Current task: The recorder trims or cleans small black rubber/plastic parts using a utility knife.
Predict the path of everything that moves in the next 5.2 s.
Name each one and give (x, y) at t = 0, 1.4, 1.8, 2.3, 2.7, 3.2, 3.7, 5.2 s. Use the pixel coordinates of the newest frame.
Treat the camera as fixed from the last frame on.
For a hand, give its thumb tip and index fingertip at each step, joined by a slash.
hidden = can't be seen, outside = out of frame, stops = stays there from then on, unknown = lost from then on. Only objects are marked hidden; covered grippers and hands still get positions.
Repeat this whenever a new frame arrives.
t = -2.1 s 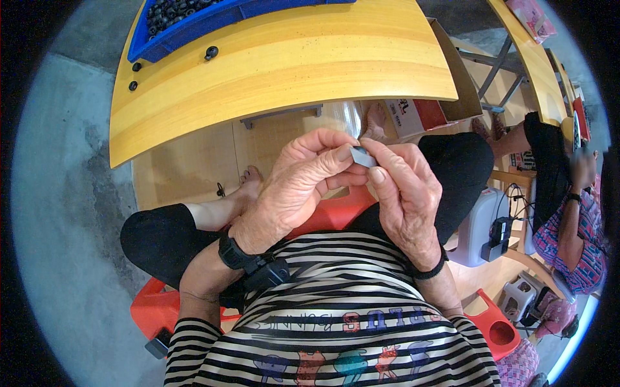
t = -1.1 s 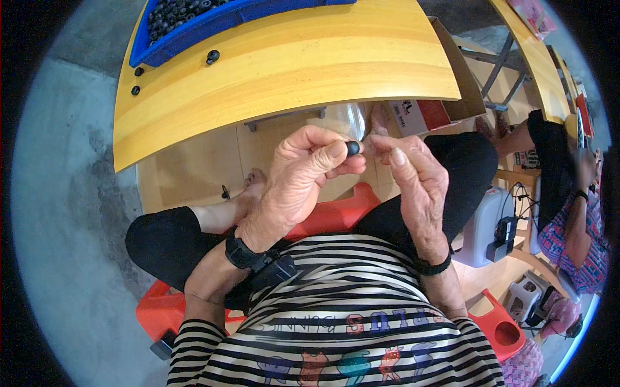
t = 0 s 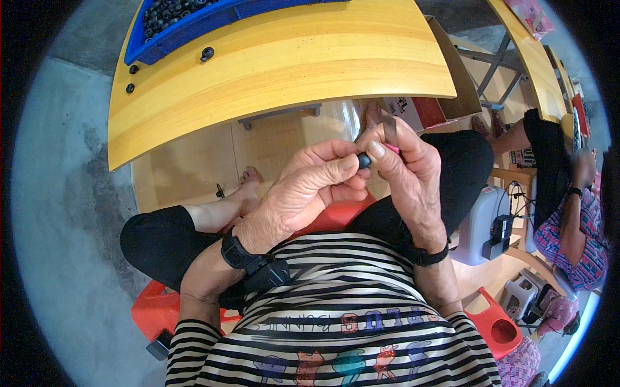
pink utility knife: (391, 143) (372, 169) (372, 167) (378, 165) (372, 170) (370, 165) (394, 167) (382, 123)
small black rubber cap: (363, 161) (358, 154) (359, 155) (358, 159) (357, 154) (354, 156) (365, 162) (336, 143)
left hand: (347, 157)/(361, 151) (338, 151)/(347, 145) (340, 152)/(347, 146) (341, 155)/(347, 149) (341, 154)/(347, 146) (339, 153)/(346, 147) (349, 158)/(354, 150) (309, 138)/(316, 128)
right hand: (368, 147)/(370, 148) (365, 176)/(372, 152) (364, 175)/(371, 152) (377, 170)/(377, 156) (366, 178)/(373, 154) (368, 172)/(372, 152) (363, 174)/(373, 158) (355, 128)/(335, 130)

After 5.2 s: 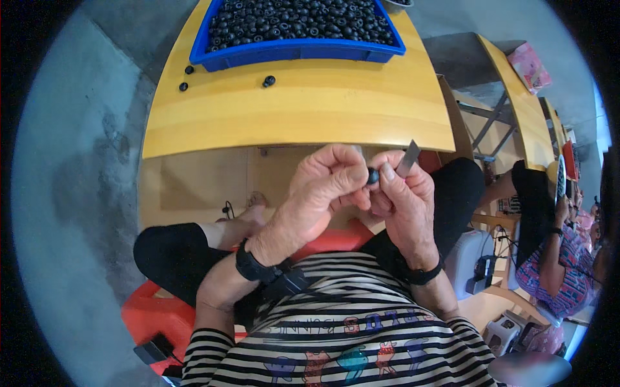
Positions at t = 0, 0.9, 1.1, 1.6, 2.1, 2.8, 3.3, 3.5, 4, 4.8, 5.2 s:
pink utility knife: (404, 166) (469, 204) (437, 192) (427, 187) (464, 177) (488, 161) (456, 163) (426, 145) (413, 166) (421, 169) (429, 168)
small black rubber cap: (372, 176) (443, 206) (411, 192) (398, 192) (439, 171) hidden hidden hidden hidden hidden hidden
small black rubber cap: (269, 80) (269, 80) (269, 80) (269, 80) hidden hidden (289, 92) (332, 129) (364, 154) (376, 169) (379, 168)
left hand: (357, 169)/(358, 164) (436, 199)/(434, 191) (402, 186)/(400, 179) (390, 186)/(389, 182) (297, 89)/(296, 87) (278, 77)/(268, 73) (292, 102)/(288, 89) (333, 137)/(328, 115) (357, 160)/(359, 135) (367, 162)/(370, 152) (370, 163)/(374, 153)
right hand: (386, 167)/(371, 167) (451, 196)/(442, 196) (415, 192)/(411, 186) (406, 188)/(400, 187) (449, 173)/(445, 170) (490, 139)/(483, 131) (434, 163)/(423, 146) (390, 149)/(386, 125) (370, 167)/(370, 144) (382, 167)/(383, 159) (400, 167)/(390, 152)

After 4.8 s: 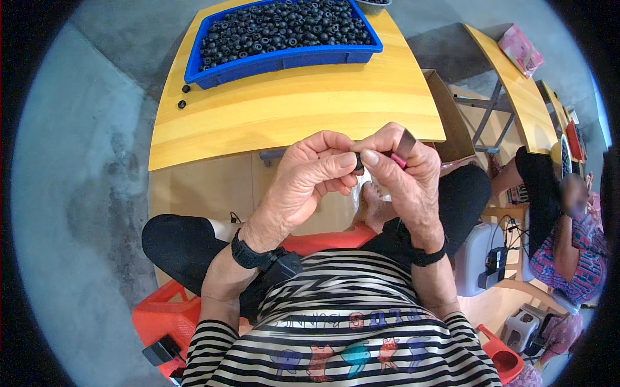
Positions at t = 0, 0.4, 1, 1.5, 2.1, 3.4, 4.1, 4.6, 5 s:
pink utility knife: (401, 156) (410, 155) (385, 185) (384, 185) (380, 182) (387, 177) (394, 176) (398, 173) (398, 180)
small black rubber cap: (357, 162) (361, 161) (365, 165) (369, 169) (369, 168) (363, 175) (366, 181) (372, 186) (376, 179)
left hand: (346, 155)/(349, 145) (348, 155)/(353, 147) (352, 162)/(360, 152) (355, 166)/(365, 158) (357, 166)/(363, 161) (354, 176)/(355, 166) (350, 175)/(354, 167) (360, 181)/(361, 174) (361, 174)/(363, 169)
right hand: (360, 158)/(361, 151) (380, 156)/(370, 144) (388, 183)/(385, 169) (369, 192)/(381, 174) (369, 189)/(379, 173) (363, 184)/(369, 172) (373, 181)/(367, 174) (378, 177)/(373, 179) (380, 179)/(381, 175)

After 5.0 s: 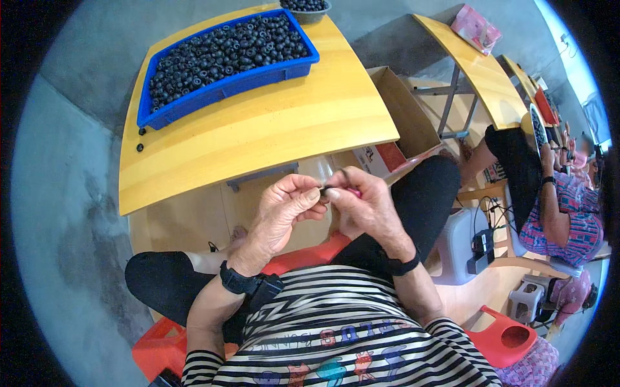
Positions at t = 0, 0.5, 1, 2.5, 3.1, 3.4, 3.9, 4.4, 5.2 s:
pink utility knife: (351, 189) (439, 126) (419, 154) (343, 170) (350, 172) (355, 170) (354, 181) (335, 198) (332, 196)
small black rubber cap: (325, 193) (409, 119) hidden hidden hidden hidden hidden hidden hidden
small black rubber cap: hidden hidden hidden (302, 175) (306, 180) (312, 180) (310, 180) (314, 184) (318, 186)
left hand: (310, 190)/(312, 184) (214, 90)/(214, 84) (206, 77)/(202, 69) (290, 173)/(297, 169) (291, 175)/(301, 172) (295, 176)/(306, 172) (294, 176)/(307, 171) (298, 179)/(311, 173) (301, 182)/(315, 178)
right hand: (331, 191)/(333, 187) (429, 112)/(427, 109) (415, 138)/(406, 137) (301, 187)/(305, 164) (307, 185)/(309, 171) (316, 180)/(316, 167) (351, 178)/(332, 166) (323, 208)/(332, 194) (324, 204)/(332, 193)

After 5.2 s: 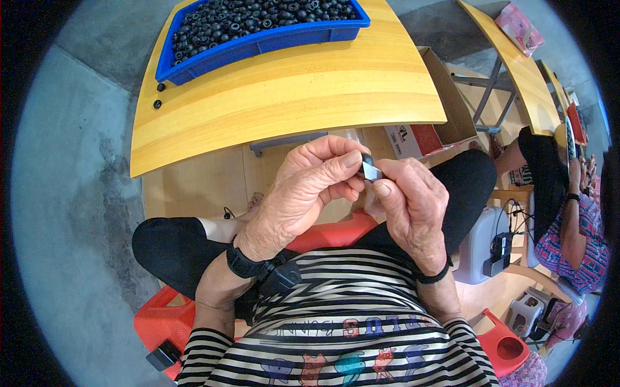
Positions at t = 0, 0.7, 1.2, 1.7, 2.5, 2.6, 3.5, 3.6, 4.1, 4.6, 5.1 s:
pink utility knife: (380, 175) (386, 174) (392, 175) (393, 174) (474, 132) (473, 132) (374, 159) (370, 164) (366, 174) (412, 162) (399, 162)
small black rubber cap: (366, 162) (360, 174) (364, 180) (367, 176) (453, 109) (453, 109) hidden hidden hidden hidden hidden
small black rubber cap: hidden hidden hidden hidden hidden hidden (315, 117) (313, 111) (339, 127) (340, 141) (358, 161)
left hand: (348, 154)/(363, 152) (351, 166)/(356, 167) (351, 173)/(355, 164) (355, 167)/(357, 157) (246, 35)/(244, 33) (242, 33)/(239, 29) (305, 115)/(312, 101) (303, 112)/(313, 100) (319, 121)/(338, 118) (324, 134)/(340, 122) (350, 157)/(353, 129)
right hand: (370, 184)/(380, 172) (385, 161)/(372, 171) (364, 187)/(367, 176) (365, 185)/(364, 174) (473, 105)/(468, 106) (473, 106)/(468, 106) (356, 163)/(350, 153) (352, 171)/(344, 166) (349, 183)/(340, 186) (375, 172)/(371, 153) (357, 176)/(358, 148)

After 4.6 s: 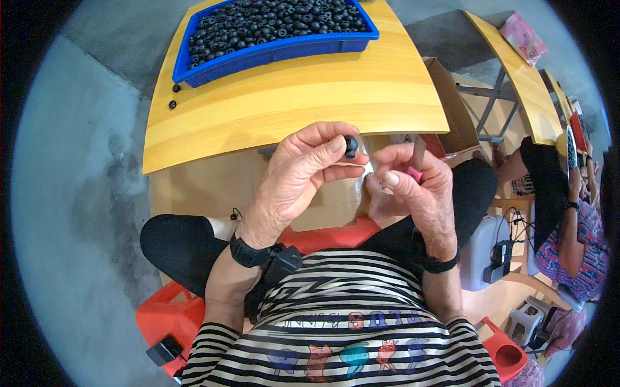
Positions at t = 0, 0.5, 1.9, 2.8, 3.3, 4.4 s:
pink utility knife: (416, 167) (404, 167) (415, 174) (419, 174) (421, 174) (411, 205)
small black rubber cap: (350, 146) (366, 165) (375, 176) (378, 172) (382, 179) (379, 181)
left hand: (336, 139)/(350, 129) (359, 161)/(362, 136) (364, 168)/(375, 167) (362, 168)/(374, 161) (367, 175)/(374, 165) (366, 179)/(376, 166)
right hand: (381, 176)/(378, 159) (365, 179)/(366, 153) (381, 175)/(380, 165) (379, 184)/(386, 157) (383, 181)/(387, 169) (399, 209)/(404, 180)

